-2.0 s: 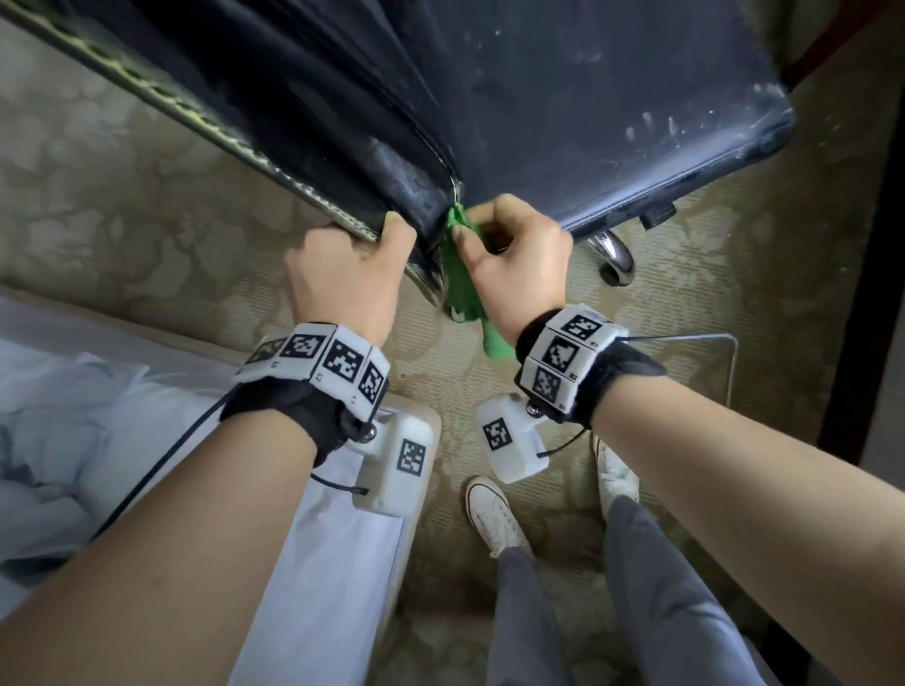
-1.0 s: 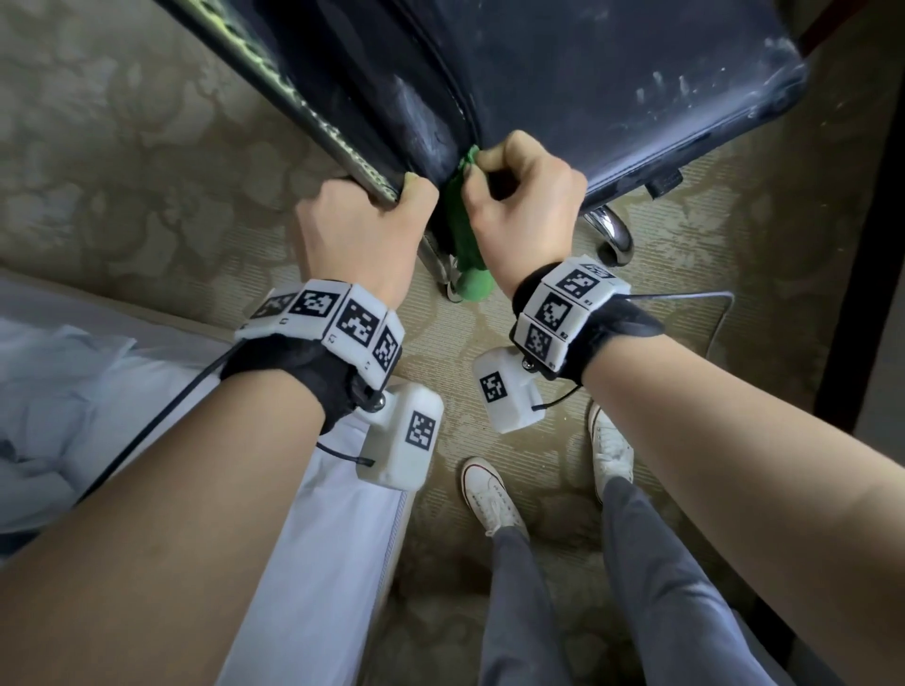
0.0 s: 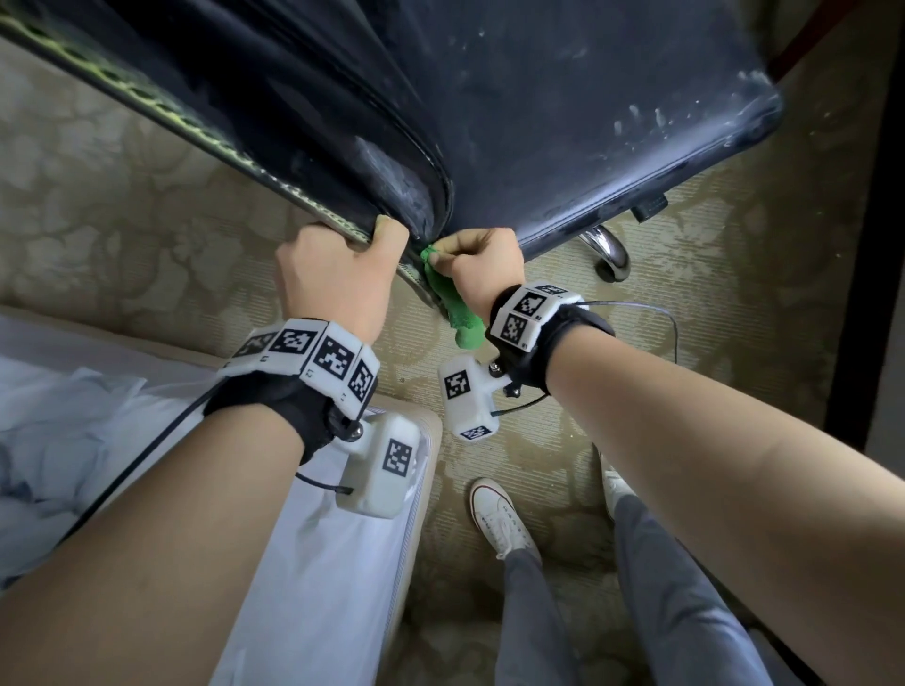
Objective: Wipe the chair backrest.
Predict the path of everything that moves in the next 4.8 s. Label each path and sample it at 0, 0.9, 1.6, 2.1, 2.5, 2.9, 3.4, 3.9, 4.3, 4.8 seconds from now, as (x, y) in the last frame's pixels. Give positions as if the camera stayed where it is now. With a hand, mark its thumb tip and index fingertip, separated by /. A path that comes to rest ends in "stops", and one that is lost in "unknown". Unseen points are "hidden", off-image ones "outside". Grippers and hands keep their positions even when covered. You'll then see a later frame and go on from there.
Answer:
green cleaning cloth: (452, 300) (508, 320) (457, 329) (444, 318) (458, 334) (443, 316) (434, 324) (431, 315) stops
black swivel chair: (445, 99) (441, 90) (482, 171) (485, 180) (483, 160) (481, 167) (476, 150) stops
left hand: (384, 216)/(375, 276) (402, 218)/(387, 274) (423, 241)/(403, 290) (424, 246)/(408, 285) (429, 246)/(401, 287) (422, 250)/(414, 289) (423, 239)/(399, 285) (415, 244)/(406, 287) stops
right hand: (439, 260)/(433, 259) (516, 285)/(518, 292) (480, 331)/(464, 330) (465, 313)/(455, 311) (492, 322)/(486, 321) (470, 299)/(469, 299) (461, 299)/(453, 309) (434, 311)/(437, 307) (430, 302)/(438, 301) (431, 295)/(438, 292)

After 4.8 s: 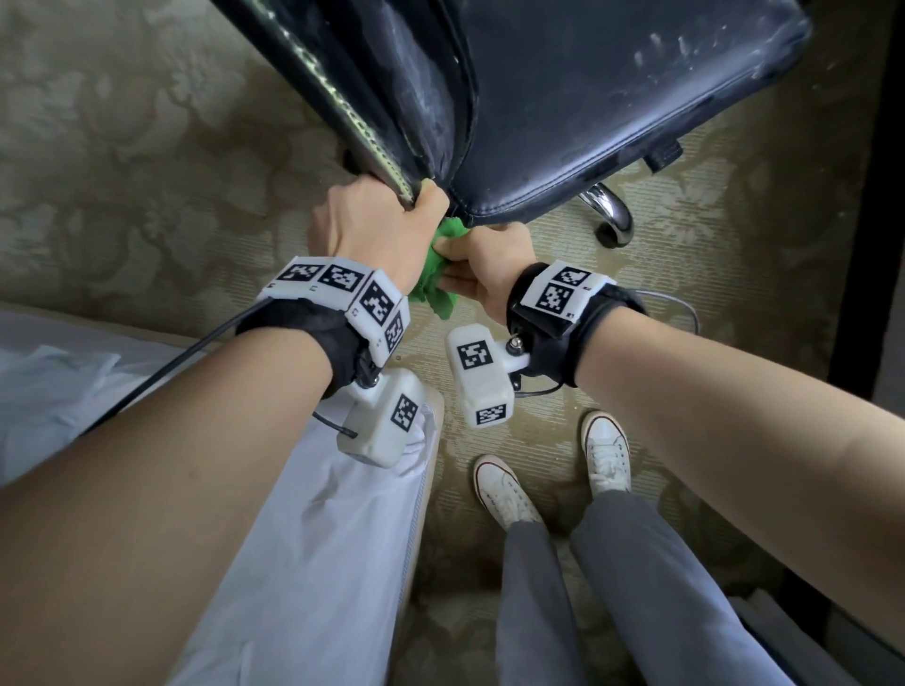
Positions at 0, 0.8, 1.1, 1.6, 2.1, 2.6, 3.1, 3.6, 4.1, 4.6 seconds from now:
green cleaning cloth: (438, 265) (426, 270) (415, 270) (415, 263) (422, 245) (450, 257) (440, 252) (478, 255) (497, 244) (511, 234)
black swivel chair: (495, 71) (476, 21) (473, 23) (460, 28) (472, 17) (502, 11) outside outside outside outside
left hand: (430, 179)/(410, 240) (388, 66)/(355, 175) (386, 83)/(356, 157) (372, 93)/(345, 148) (399, 94)/(357, 163) (462, 98)/(404, 181) (456, 60)/(399, 168) (507, 61)/(434, 165) outside/(473, 145) outside/(455, 140)
right hand: (439, 249)/(446, 245) (429, 246)/(441, 248) (430, 238)/(440, 237) (422, 236)/(429, 236) (427, 235)/(430, 233) (454, 231)/(463, 222) (460, 222)/(486, 219) (489, 228)/(506, 212) (519, 222)/(538, 207) (525, 213)/(542, 196)

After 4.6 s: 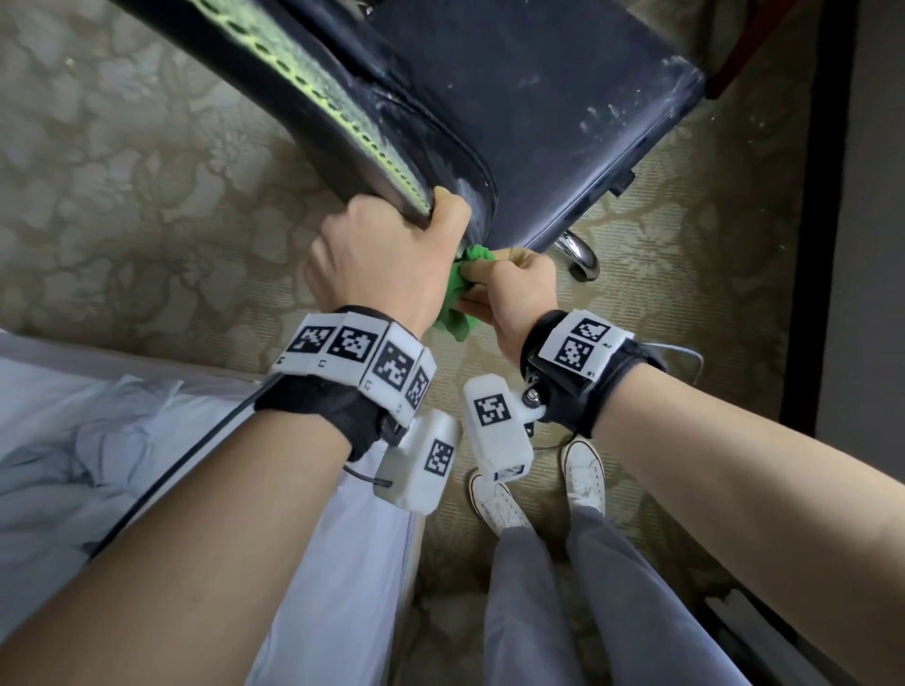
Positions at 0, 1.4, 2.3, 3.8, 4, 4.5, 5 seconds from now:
green cleaning cloth: (458, 290) (448, 279) (446, 283) (436, 274) (448, 277) (442, 257) (437, 258)
black swivel chair: (452, 102) (424, 74) (409, 61) (397, 59) (397, 60) (406, 45) (392, 25)
left hand: (445, 180)/(410, 247) (441, 168)/(413, 245) (430, 150)/(404, 258) (429, 134)/(382, 259) (441, 124)/(396, 251) (420, 90)/(392, 224) (423, 90)/(382, 233)
right hand: (467, 276)/(475, 266) (458, 261)/(477, 246) (456, 263)/(473, 249) (452, 242)/(472, 233) (466, 256)/(479, 243) (453, 224)/(466, 214) (451, 223)/(464, 214)

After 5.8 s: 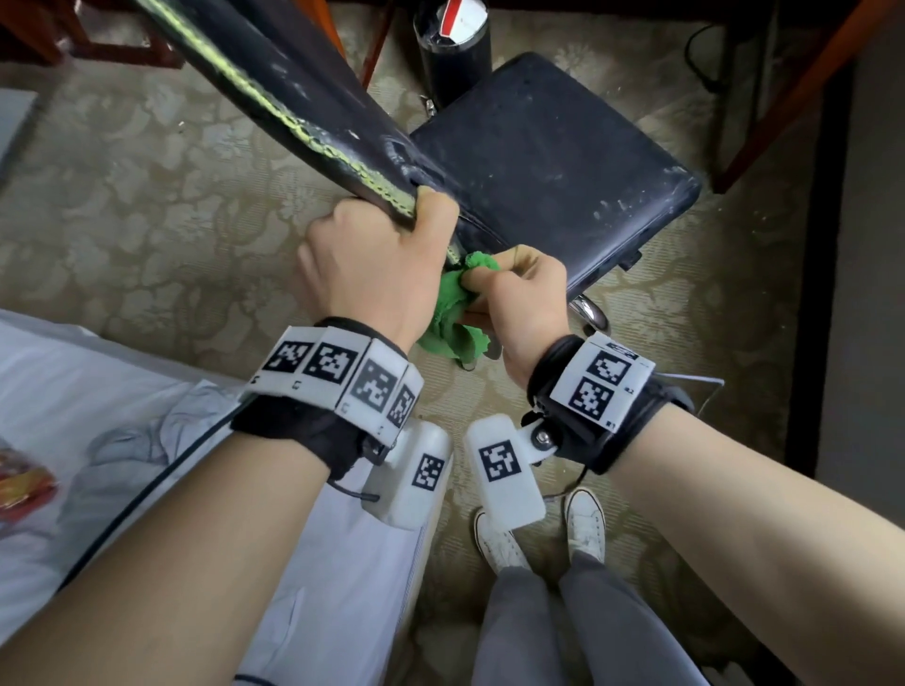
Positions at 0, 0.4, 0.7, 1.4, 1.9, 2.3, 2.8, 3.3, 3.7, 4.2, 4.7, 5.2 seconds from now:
green cleaning cloth: (454, 311) (469, 307) (444, 301) (443, 289) (446, 290) (453, 291) (507, 264) (483, 265) (483, 267) (481, 274) (460, 250) (505, 205)
black swivel chair: (441, 167) (439, 143) (444, 109) (429, 92) (434, 84) (438, 90) (441, 98) (452, 81) (456, 83) (455, 83) (438, 88) (440, 74)
left hand: (430, 181)/(417, 256) (450, 169)/(442, 274) (402, 139)/(415, 244) (397, 145)/(405, 248) (398, 139)/(409, 244) (403, 149)/(422, 253) (385, 149)/(429, 271) (389, 141)/(423, 269) (382, 151)/(415, 269) (382, 142)/(406, 263) (377, 152)/(385, 272) (380, 144)/(387, 265)
right hand: (467, 282)/(479, 275) (479, 283)/(491, 277) (456, 260)/(473, 256) (449, 261)/(468, 255) (448, 254)/(467, 247) (477, 256)/(490, 243) (529, 190)/(530, 208) (471, 203)/(484, 186) (476, 237)/(491, 217) (478, 220)/(478, 211) (462, 215)/(467, 207) (491, 151)/(477, 123)

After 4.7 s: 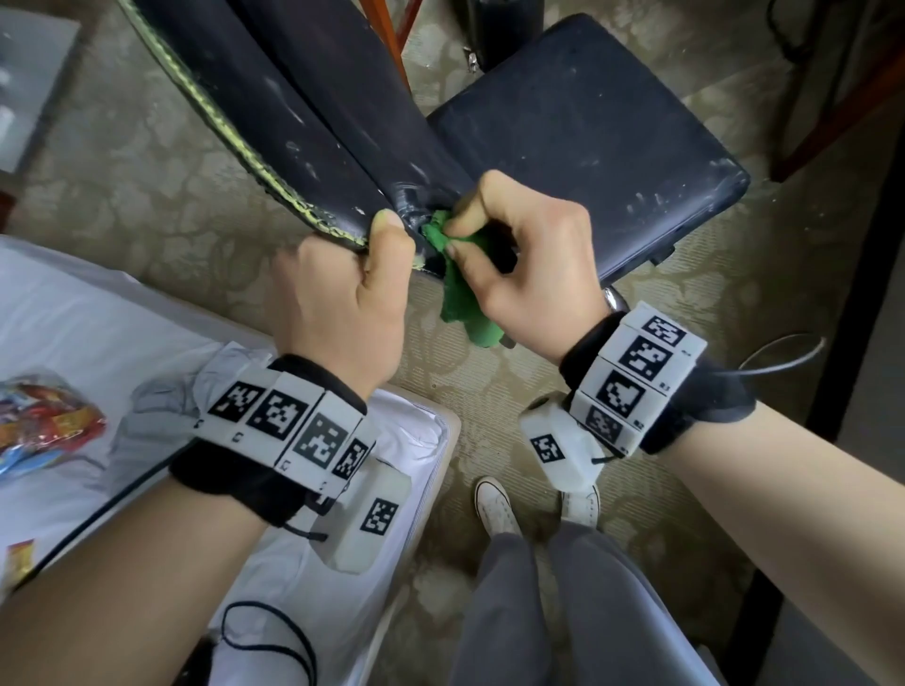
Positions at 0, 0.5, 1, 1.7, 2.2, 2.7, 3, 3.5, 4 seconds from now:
green cleaning cloth: (461, 283) (507, 245) (492, 262) (480, 255) (487, 268) (516, 271) (554, 321) (543, 337) (546, 337)
black swivel chair: (445, 139) (448, 125) (439, 134) (449, 127) (457, 129) (467, 110) (493, 131) (468, 151) (446, 178)
left hand: (378, 208)/(387, 303) (381, 203)/(389, 297) (383, 206)/(394, 303) (385, 205)/(395, 303) (377, 202)/(389, 301) (398, 202)/(414, 300) (505, 250)/(475, 336) (448, 268)/(456, 199) (515, 261)/(522, 216)
right hand: (466, 248)/(471, 242) (499, 192)/(487, 163) (481, 204)/(473, 199) (461, 213)/(455, 198) (492, 231)/(489, 232) (527, 236)/(525, 209) (553, 259)/(566, 267) (539, 303)/(552, 288) (565, 299)/(574, 282)

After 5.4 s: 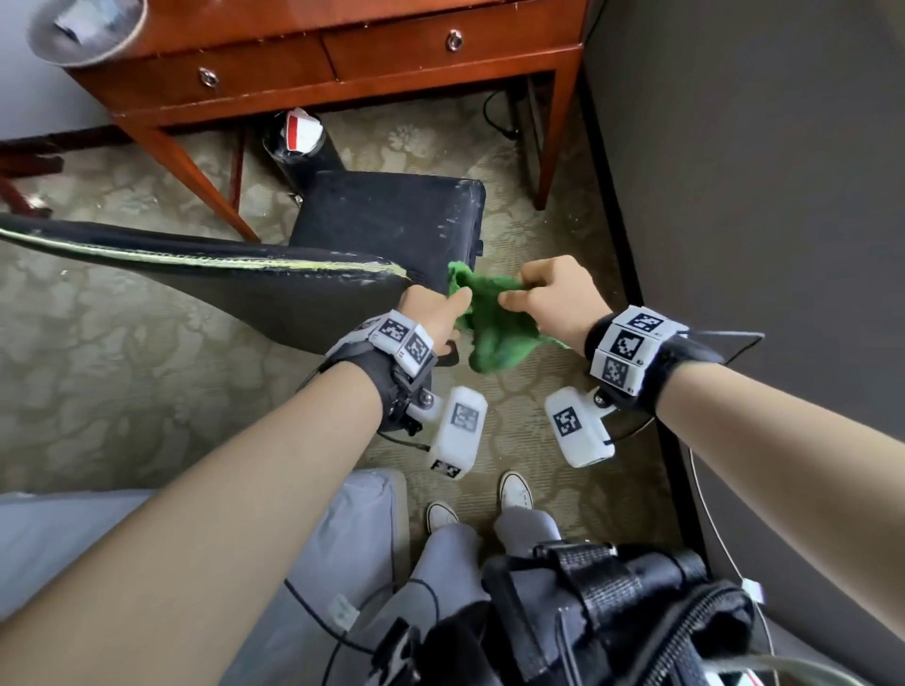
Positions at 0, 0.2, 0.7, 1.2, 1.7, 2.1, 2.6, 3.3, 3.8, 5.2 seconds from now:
green cleaning cloth: (496, 320) (495, 324) (416, 324) (423, 318) (410, 311) (408, 316) (441, 300) (411, 302) (420, 250) (427, 285)
black swivel chair: (339, 257) (339, 257) (333, 260) (329, 259) (330, 264) (327, 263) (330, 264) (294, 269) stops
left hand: (474, 290)/(466, 317) (453, 323)/(451, 329) (353, 279)/(340, 251) (352, 276)/(340, 251) (350, 272)/(342, 251) (363, 267)/(355, 246) (391, 256)/(381, 230) (381, 245)/(368, 223) (400, 235)/(390, 216) (389, 224)/(378, 196)
right hand: (505, 300)/(521, 307) (483, 291)/(492, 298) (427, 285)/(435, 269) (413, 277)/(418, 278) (409, 272)/(409, 277) (419, 261)/(417, 265) (449, 242)/(438, 244) (446, 222)/(441, 229) (431, 226)/(429, 232) (473, 198)/(466, 202)

